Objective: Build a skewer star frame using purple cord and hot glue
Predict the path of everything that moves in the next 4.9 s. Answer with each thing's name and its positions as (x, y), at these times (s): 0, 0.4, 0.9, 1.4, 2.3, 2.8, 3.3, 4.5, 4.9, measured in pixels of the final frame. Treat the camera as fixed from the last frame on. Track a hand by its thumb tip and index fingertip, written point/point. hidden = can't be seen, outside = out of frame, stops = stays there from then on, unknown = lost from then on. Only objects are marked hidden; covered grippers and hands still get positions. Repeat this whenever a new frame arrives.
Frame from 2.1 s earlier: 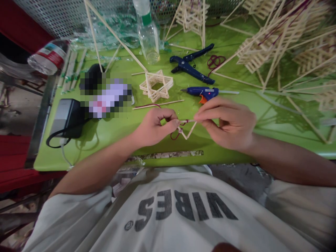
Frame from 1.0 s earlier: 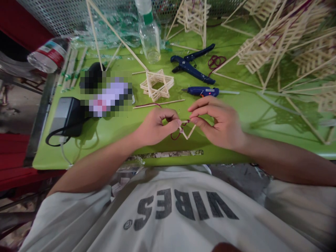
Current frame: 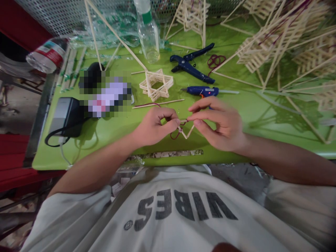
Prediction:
left hand: (182, 122)/(174, 130) (183, 121)/(175, 130) (182, 121)/(175, 130) (183, 122)/(174, 131) (175, 115)/(173, 125) (178, 117)/(173, 127) (178, 117)/(172, 128) (182, 125)/(174, 133) (183, 125)/(174, 133)
right hand: (195, 123)/(188, 122) (195, 124)/(189, 123) (195, 125)/(187, 123) (188, 133)/(181, 116) (204, 134)/(187, 117) (202, 133)/(187, 117) (202, 128)/(189, 116) (195, 118)/(196, 121) (191, 122)/(186, 120)

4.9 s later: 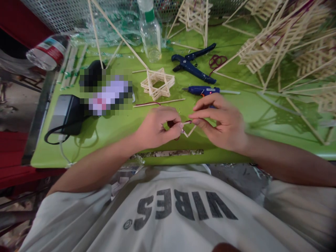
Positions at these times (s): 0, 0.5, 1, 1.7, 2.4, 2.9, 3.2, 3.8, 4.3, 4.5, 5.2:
small skewer triangle with purple cord loop: (188, 127) (187, 127) (187, 125) (187, 125) (185, 120) (185, 119) (187, 122) (188, 126) stops
left hand: (184, 124)/(175, 132) (183, 123)/(174, 132) (183, 122)/(175, 131) (182, 122)/(175, 131) (177, 113)/(172, 124) (177, 113)/(169, 124) (180, 116)/(172, 127) (187, 122)/(176, 129) (187, 122)/(175, 130) (187, 122)/(175, 130) (179, 119)/(175, 129)
right hand: (193, 121)/(188, 119) (194, 124)/(184, 115) (196, 128)/(190, 119) (195, 128)/(188, 119) (192, 132)/(187, 110) (199, 126)/(203, 117) (209, 118)/(210, 122) (199, 119)/(199, 120) (196, 120)/(195, 110) (196, 119)/(193, 109) (199, 124)/(193, 116)

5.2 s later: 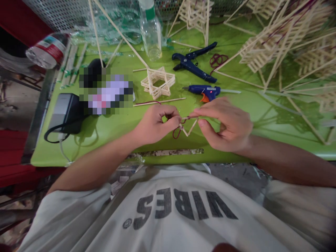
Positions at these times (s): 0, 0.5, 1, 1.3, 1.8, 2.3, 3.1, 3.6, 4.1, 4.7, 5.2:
small skewer triangle with purple cord loop: (187, 125) (187, 124) (187, 124) (187, 119) (196, 120) (199, 124) (198, 125) (197, 122) (193, 115) (191, 118) (190, 107)
left hand: (180, 118)/(175, 128) (181, 118)/(176, 128) (181, 117)/(175, 128) (181, 117)/(175, 125) (186, 131)/(179, 127) (188, 142)/(180, 133) (189, 141)/(180, 134) (191, 129)/(176, 129) (185, 111)/(179, 123) (187, 115)/(178, 126) (185, 115)/(176, 125)
right hand: (199, 123)/(193, 114) (198, 125)/(191, 117) (196, 128)/(193, 113) (199, 123)/(199, 104) (203, 118)/(203, 118) (207, 116)/(208, 119) (205, 121)/(208, 122) (206, 115)/(206, 118) (198, 117)/(196, 110) (198, 117)/(194, 109) (195, 111)/(194, 111)

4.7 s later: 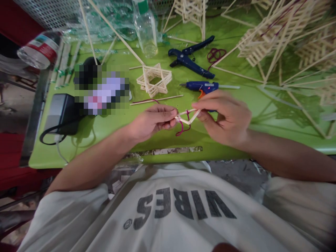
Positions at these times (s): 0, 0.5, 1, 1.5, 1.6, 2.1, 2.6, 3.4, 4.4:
small skewer triangle with purple cord loop: (187, 115) (187, 105) (164, 75) (146, 68) (152, 71) (167, 81) (170, 78) (182, 90) (190, 113)
short piece of purple cord: (149, 101) (149, 101) hidden hidden hidden hidden (203, 114) (181, 102) (190, 113)
left hand: (183, 112)/(175, 124) (181, 113)/(173, 123) (161, 92)/(165, 106) (145, 86)/(155, 98) (150, 88)/(159, 99) (159, 94)/(161, 109) (166, 95)/(167, 107) (175, 100)/(175, 113) (183, 118)/(179, 127)
right hand: (195, 114)/(190, 106) (192, 109)/(191, 109) (210, 89)/(204, 101) (184, 110)/(179, 103) (177, 118)/(168, 114) (179, 116)/(177, 118) (198, 91)/(202, 101) (181, 113)/(188, 105) (191, 111)/(192, 115)

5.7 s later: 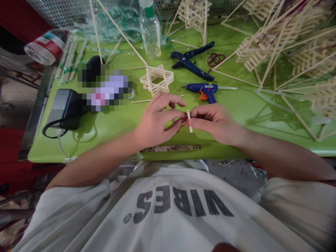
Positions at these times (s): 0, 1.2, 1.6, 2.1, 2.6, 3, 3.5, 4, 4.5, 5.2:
small skewer triangle with purple cord loop: (188, 120) (182, 123) (178, 123) (181, 125) (180, 125) (179, 126) (177, 123) (178, 123) (178, 126) (177, 123)
left hand: (185, 122)/(186, 121) (187, 128)/(187, 120) (180, 120)/(183, 120) (181, 129)/(182, 129) (183, 128)/(183, 118) (186, 127)/(183, 121) (187, 120)/(181, 117) (188, 120)/(184, 114) (188, 131)/(184, 119) (188, 127)/(184, 116)
right hand: (182, 124)/(191, 130) (183, 127)/(187, 133) (187, 122)/(184, 125) (189, 120)/(184, 118) (190, 117)/(190, 121) (194, 116)/(190, 116) (194, 119)/(191, 112) (186, 120)/(187, 120) (190, 118)/(190, 123) (196, 123)/(194, 126)

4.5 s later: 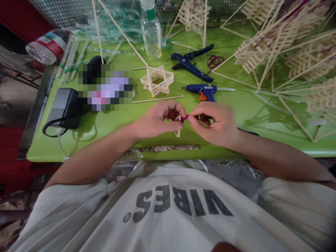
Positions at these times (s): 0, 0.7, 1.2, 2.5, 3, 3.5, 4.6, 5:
short piece of purple cord: (186, 117) (187, 119) (185, 118) (188, 110) (187, 115) (187, 113) (184, 118) (184, 117)
left hand: (188, 130)/(184, 119) (188, 127)/(184, 116) (187, 123)/(182, 117) (188, 123)/(184, 120) (190, 122)/(183, 118) (190, 125)/(181, 115) (188, 125)/(182, 115) (186, 122)/(180, 116)
right hand: (190, 118)/(189, 123) (195, 122)/(194, 126) (190, 121)/(189, 123) (187, 118)/(192, 111) (189, 116)/(185, 117) (190, 114)/(186, 109) (187, 119)/(185, 121) (183, 117)/(184, 120)

